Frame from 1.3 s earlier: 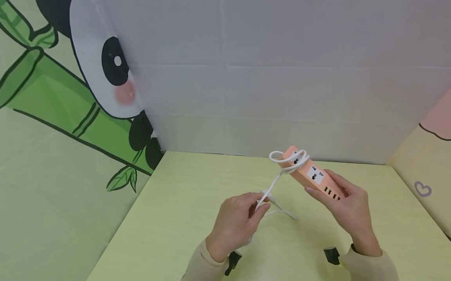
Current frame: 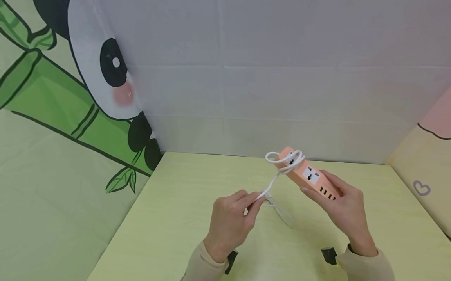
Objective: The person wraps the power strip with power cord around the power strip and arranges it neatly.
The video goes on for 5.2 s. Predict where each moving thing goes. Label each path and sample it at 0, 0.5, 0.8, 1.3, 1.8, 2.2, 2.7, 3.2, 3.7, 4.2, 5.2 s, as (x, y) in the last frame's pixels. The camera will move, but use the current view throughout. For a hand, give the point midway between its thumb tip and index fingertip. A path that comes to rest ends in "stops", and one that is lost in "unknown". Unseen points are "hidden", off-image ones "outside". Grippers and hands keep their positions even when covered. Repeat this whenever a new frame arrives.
peach power strip with white cord: (309, 175) (306, 176) (305, 177) (294, 185) (289, 189) (293, 194) (294, 219) (293, 230) (282, 251) (284, 228) (286, 244)
left hand: (257, 198) (253, 198) (253, 200) (255, 203) (255, 204) (260, 207) (255, 218) (255, 217) (248, 226) (255, 206) (258, 213)
right hand: (306, 180) (303, 182) (302, 183) (292, 189) (288, 193) (288, 198) (289, 222) (290, 233) (280, 254) (284, 233) (283, 246)

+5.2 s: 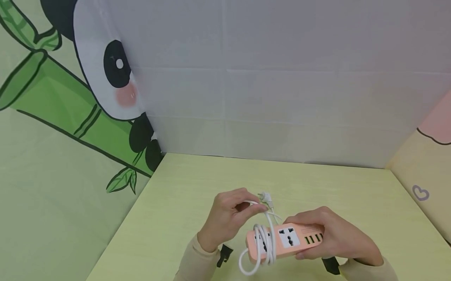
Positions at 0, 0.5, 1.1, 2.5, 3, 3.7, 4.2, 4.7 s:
peach power strip with white cord: (285, 240) (289, 238) (290, 232) (297, 206) (297, 202) (306, 185) (302, 185) (306, 179)
left hand: (257, 209) (259, 205) (259, 204) (256, 207) (257, 210) (264, 209) (260, 214) (259, 218)
right hand: (283, 241) (286, 240) (287, 234) (294, 208) (297, 203) (303, 189) (303, 187) (306, 183)

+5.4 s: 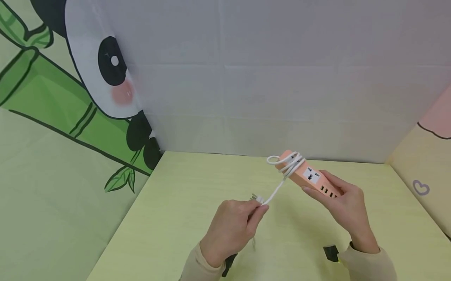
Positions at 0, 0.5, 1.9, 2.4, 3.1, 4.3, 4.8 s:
peach power strip with white cord: (309, 175) (309, 176) (312, 175) (313, 175) (309, 179) (291, 197) (289, 204)
left hand: (255, 214) (255, 215) (251, 214) (255, 210) (257, 200) stops
right hand: (307, 179) (307, 180) (310, 179) (312, 178) (306, 182) (290, 199) (286, 206)

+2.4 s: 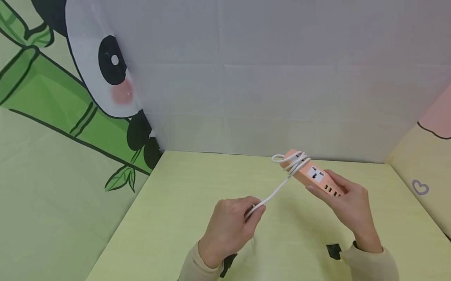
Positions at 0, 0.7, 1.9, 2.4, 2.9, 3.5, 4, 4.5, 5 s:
peach power strip with white cord: (313, 174) (309, 178) (292, 196) (290, 203) (289, 211) (289, 218) (289, 222) (289, 224) (289, 226)
left hand: (256, 209) (258, 199) stops
right hand: (312, 177) (307, 181) (290, 198) (287, 204) (285, 213) (286, 220) (287, 225) (288, 228) (287, 228)

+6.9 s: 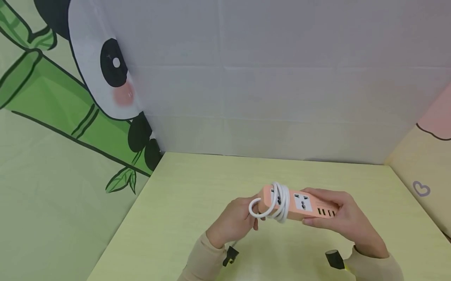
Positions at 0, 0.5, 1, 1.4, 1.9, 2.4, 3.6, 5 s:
peach power strip with white cord: (299, 204) (298, 198) (299, 190) (304, 183) (302, 182) (300, 181) (302, 181) (304, 183)
left hand: (259, 208) (262, 204) (260, 202) (259, 213) (260, 216) (262, 221) (263, 217) (264, 209)
right hand: (295, 206) (296, 199) (298, 191) (303, 186) stops

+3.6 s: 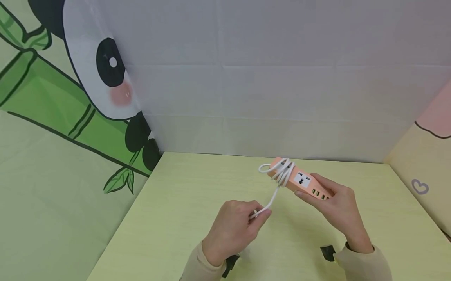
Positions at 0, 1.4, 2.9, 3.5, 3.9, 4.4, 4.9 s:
peach power strip with white cord: (300, 180) (301, 181) (285, 210) (283, 220) (283, 224) (283, 227) (283, 229)
left hand: (260, 216) (261, 208) (253, 198) (252, 196) (251, 194) (253, 196) (256, 200)
right hand: (298, 183) (299, 185) (282, 213) (280, 223) (281, 227) stops

